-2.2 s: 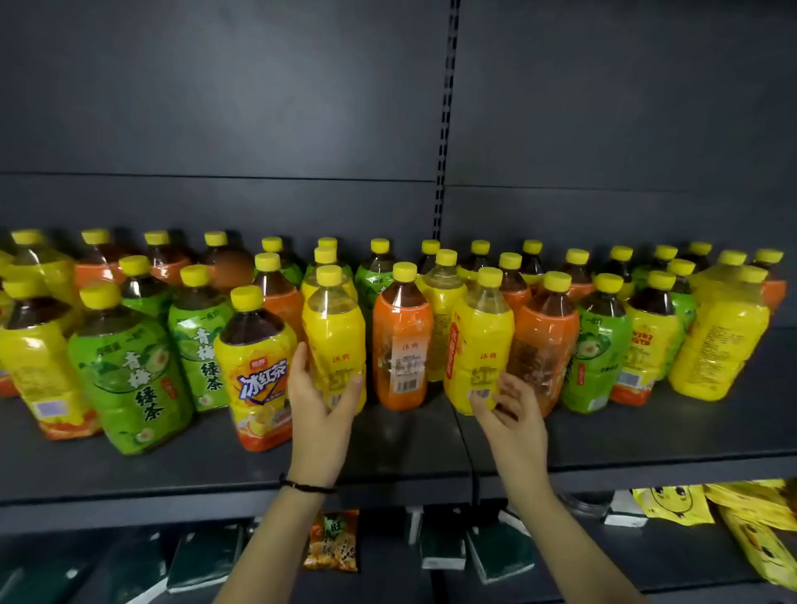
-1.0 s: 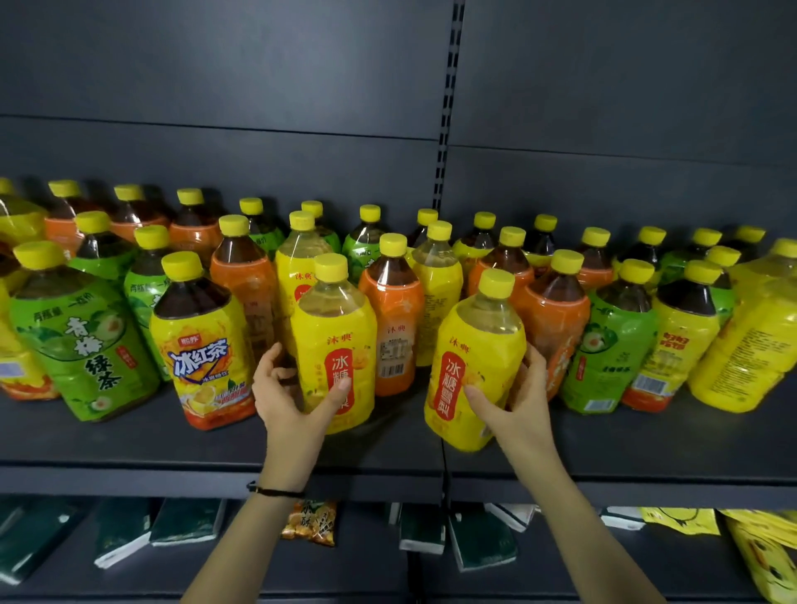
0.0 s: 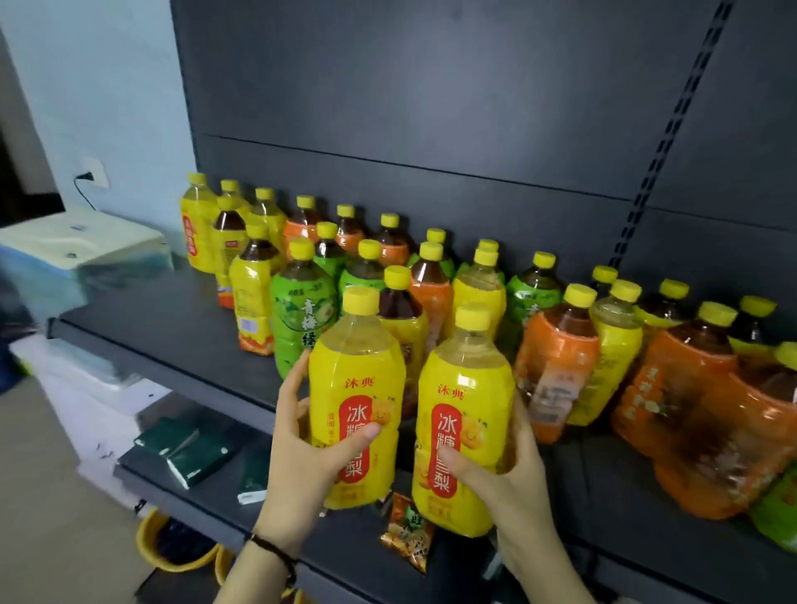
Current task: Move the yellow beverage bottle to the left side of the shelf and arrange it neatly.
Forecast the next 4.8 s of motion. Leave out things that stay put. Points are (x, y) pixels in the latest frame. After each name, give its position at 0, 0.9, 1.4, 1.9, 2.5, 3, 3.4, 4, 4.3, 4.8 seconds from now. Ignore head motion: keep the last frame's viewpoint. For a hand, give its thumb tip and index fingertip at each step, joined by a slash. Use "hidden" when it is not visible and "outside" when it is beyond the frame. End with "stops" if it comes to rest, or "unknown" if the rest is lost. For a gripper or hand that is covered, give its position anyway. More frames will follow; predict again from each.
yellow pear drink bottle: (356, 405) (115, 296) (144, 262) (184, 243) (203, 223) stops
yellow pear drink bottle: (462, 426) (154, 294) (151, 264) (149, 253) (147, 246) stops
iced tea bottle with yellow label: (255, 293) (255, 293) (255, 293) (255, 293) (255, 293) (255, 293) (255, 293) (255, 293) (259, 284) (272, 288)
left hand: (380, 435)/(313, 349) (98, 291)/(59, 246) (124, 253)/(100, 224) (136, 232)/(141, 216) (128, 221)/(163, 226) (109, 233)/(151, 241) (116, 275)/(113, 274) (142, 326)/(158, 306) (186, 272)/(182, 247) (233, 269)/(223, 246)
right hand: (437, 469)/(493, 380) (116, 314)/(192, 273) (113, 285)/(183, 252) (121, 270)/(173, 244) (124, 255)/(178, 239) (120, 253)/(175, 239) (163, 296)/(165, 287) (199, 337)/(247, 309) (202, 308)/(272, 289) (237, 298)/(289, 279)

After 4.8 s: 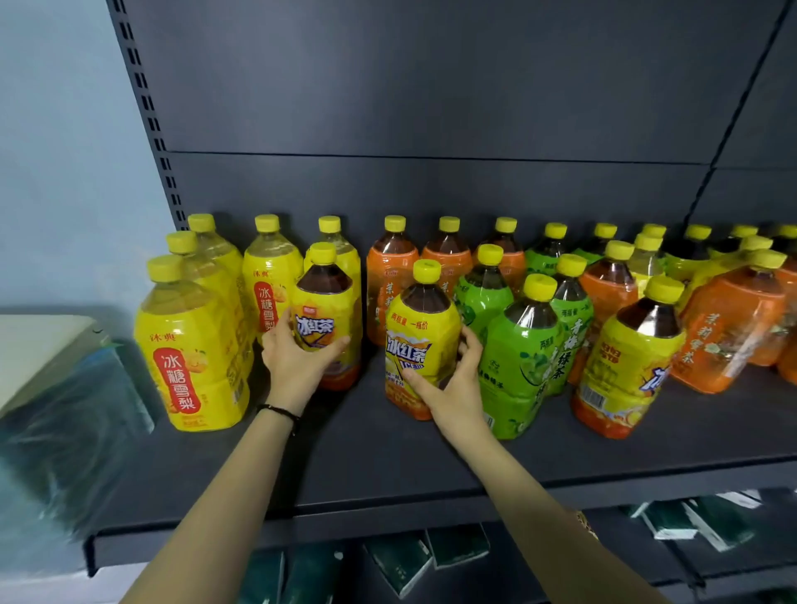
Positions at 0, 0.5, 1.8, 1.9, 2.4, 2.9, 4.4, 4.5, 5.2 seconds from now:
iced tea bottle with yellow label: (325, 320) (340, 338) (766, 388) (781, 388) (790, 370) outside outside outside outside
iced tea bottle with yellow label: (421, 342) (412, 359) outside outside outside outside outside stops
left hand: (352, 336)/(291, 309) (368, 347)/(328, 312) outside/(711, 352) outside/(727, 353) outside/(743, 342) outside outside outside outside
right hand: (402, 373)/(455, 325) (400, 390)/(449, 331) outside outside outside outside outside outside outside

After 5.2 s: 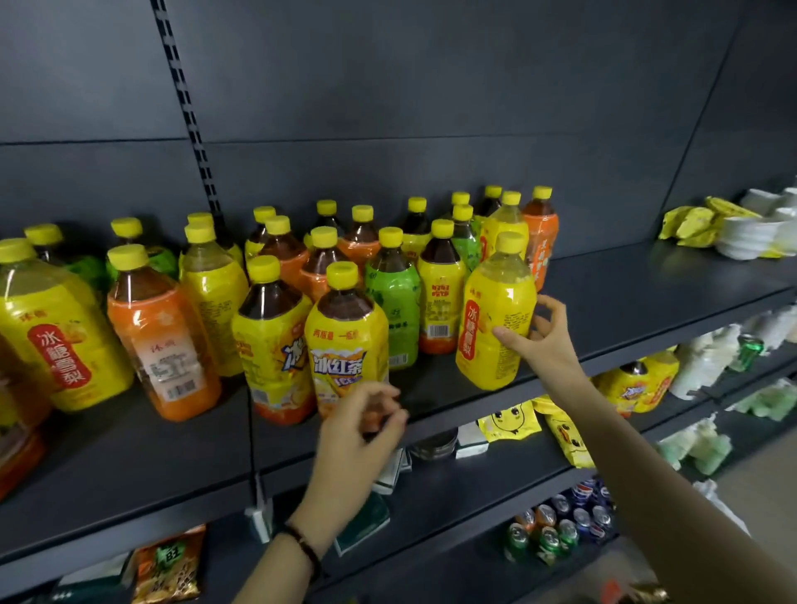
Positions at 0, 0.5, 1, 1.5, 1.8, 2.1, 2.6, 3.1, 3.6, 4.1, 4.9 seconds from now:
yellow pear drink bottle: (496, 315) (508, 316) (511, 300) (511, 300) (514, 304) (499, 331) (199, 497) outside outside outside outside
yellow pear drink bottle: (502, 224) (502, 224) (511, 249) (526, 265) (567, 286) (565, 302) (351, 391) outside outside outside outside
left hand: (401, 413)/(400, 398) (532, 316)/(487, 274) (529, 303)/(486, 273) (536, 302)/(485, 274) (543, 304)/(488, 273) (528, 326)/(464, 297) (249, 497)/(94, 450) unknown
right hand: (495, 331)/(523, 301) (531, 327)/(510, 302) (497, 260)/(523, 246) (519, 276)/(533, 252) (549, 308)/(569, 260) (562, 321)/(556, 262) (371, 447)/(349, 320) outside outside outside outside

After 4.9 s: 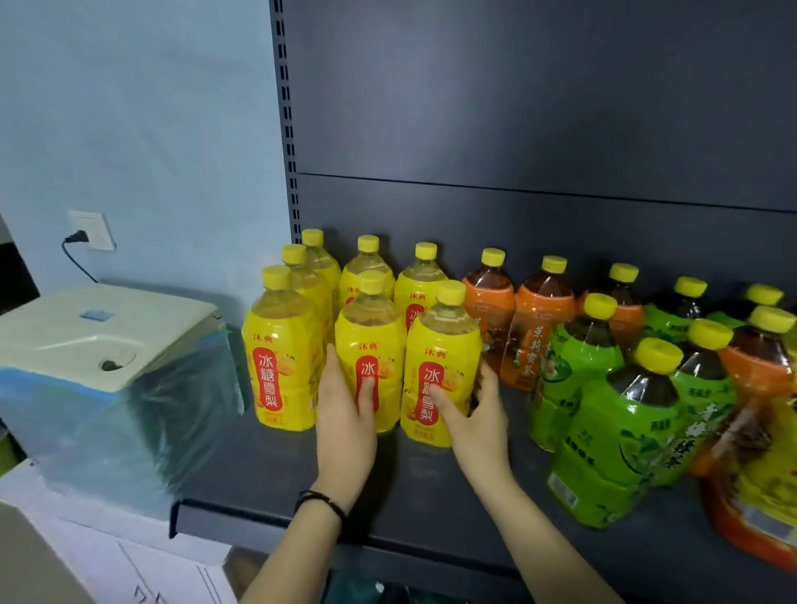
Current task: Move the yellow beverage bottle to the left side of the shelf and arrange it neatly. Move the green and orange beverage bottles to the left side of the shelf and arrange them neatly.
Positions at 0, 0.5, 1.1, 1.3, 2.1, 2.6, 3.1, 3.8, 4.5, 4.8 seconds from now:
yellow pear drink bottle: (283, 355) (283, 355) (283, 339) (281, 352) stops
yellow pear drink bottle: (370, 355) (363, 329) stops
yellow pear drink bottle: (441, 367) (428, 342) (425, 339) (433, 322) stops
iced tea bottle with yellow label: (760, 486) (760, 486) (760, 486) (760, 486) (760, 486) (760, 486) (760, 486) (727, 483) (637, 494) (551, 496)
left hand: (373, 372)/(333, 337) (312, 366)/(286, 344) (335, 351)/(248, 315) (311, 361)/(227, 315) (307, 379)/(251, 338) (482, 490)/(462, 464) (675, 505)/(591, 422) (633, 462)/(579, 407) (723, 593)/(631, 500) (635, 593)/(539, 504)
right hand: (427, 387)/(470, 353) (420, 357)/(461, 333) (417, 355)/(457, 337) (362, 348)/(393, 310) (358, 351)/(359, 326) (556, 500)/(554, 442) outside (770, 534)/(768, 428) (749, 487)/(724, 446) (731, 455)/(742, 412)

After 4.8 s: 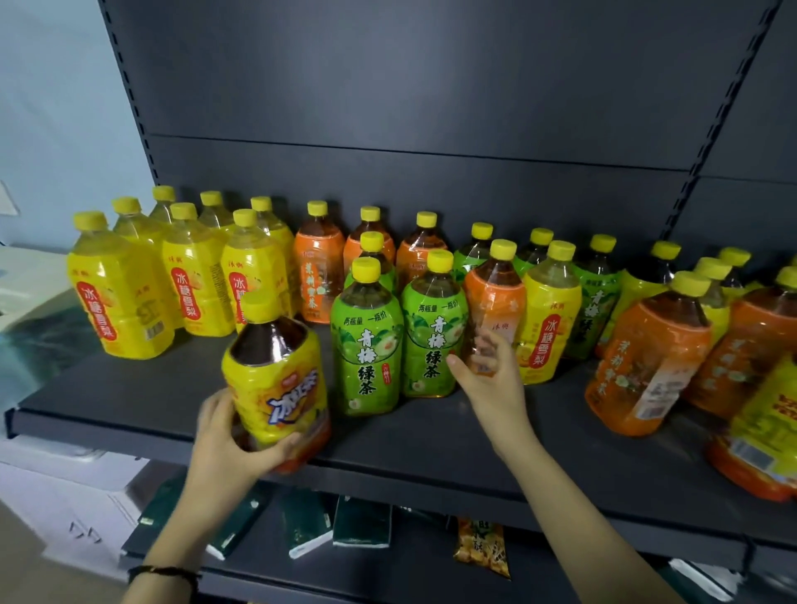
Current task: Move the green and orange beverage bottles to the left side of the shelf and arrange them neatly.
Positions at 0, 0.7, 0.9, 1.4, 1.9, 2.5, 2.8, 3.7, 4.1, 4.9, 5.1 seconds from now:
iced tea bottle with yellow label: (275, 384) (261, 326) stops
orange jasmine tea bottle: (493, 305) (491, 313) (490, 313) (495, 322) (478, 373) (471, 377) (465, 382) (140, 366) (101, 332) (172, 312) (179, 308)
orange jasmine tea bottle: (648, 356) (648, 356) (648, 356) (648, 356) (648, 356) (648, 356) (650, 357) (284, 383) (177, 356) (247, 318) (246, 314)
left hand: (302, 442)/(271, 392) (344, 377)/(296, 331) (391, 363)/(337, 314) (384, 367)/(337, 319) (378, 371)/(331, 324) (497, 412)/(448, 354) (501, 423)/(442, 367) (153, 396)/(136, 346) (117, 357)/(114, 321) (190, 331)/(151, 306) (194, 330)/(161, 307)
right hand: (448, 358)/(475, 327) (464, 335)/(521, 306) (466, 330)/(523, 308) (473, 334)/(526, 316) (496, 404)/(508, 347) (624, 397)/(692, 385) (616, 378)/(665, 366) (242, 430)/(315, 368) (139, 393)/(207, 339) (220, 343)/(285, 306) (214, 339)/(285, 303)

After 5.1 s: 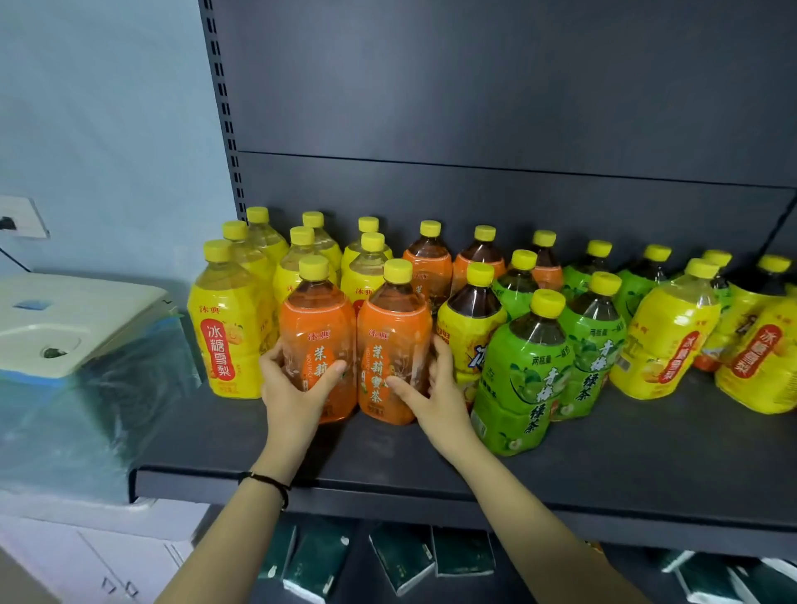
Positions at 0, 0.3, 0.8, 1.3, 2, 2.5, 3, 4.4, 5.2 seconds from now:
orange jasmine tea bottle: (394, 345) (394, 346) (396, 342) (396, 342) (396, 342) (396, 342) (396, 342) (396, 342) (432, 347)
yellow pear drink bottle: (666, 333) (666, 333) (666, 333) (666, 333) (681, 340) (722, 402) (480, 472) (217, 364) (217, 364)
yellow pear drink bottle: (766, 352) (766, 352) (766, 352) (766, 352) (757, 346) (725, 387) (539, 432) (327, 388) (321, 388)
left hand: (344, 366)/(289, 341) (315, 400)/(289, 380) (500, 448)/(488, 426) (692, 406)/(640, 357) (714, 354)/(659, 306) (790, 426)/(683, 367) (533, 519)/(436, 406) (337, 436)/(281, 378) (335, 436)/(298, 384)
right hand: (380, 376)/(426, 331) (403, 385)/(422, 358) (569, 451)/(571, 437) (731, 402)/(730, 378) (767, 349)/outside (790, 412)/(787, 360) (577, 470)/(578, 392) (395, 358)/(446, 324) (410, 349)/(469, 310)

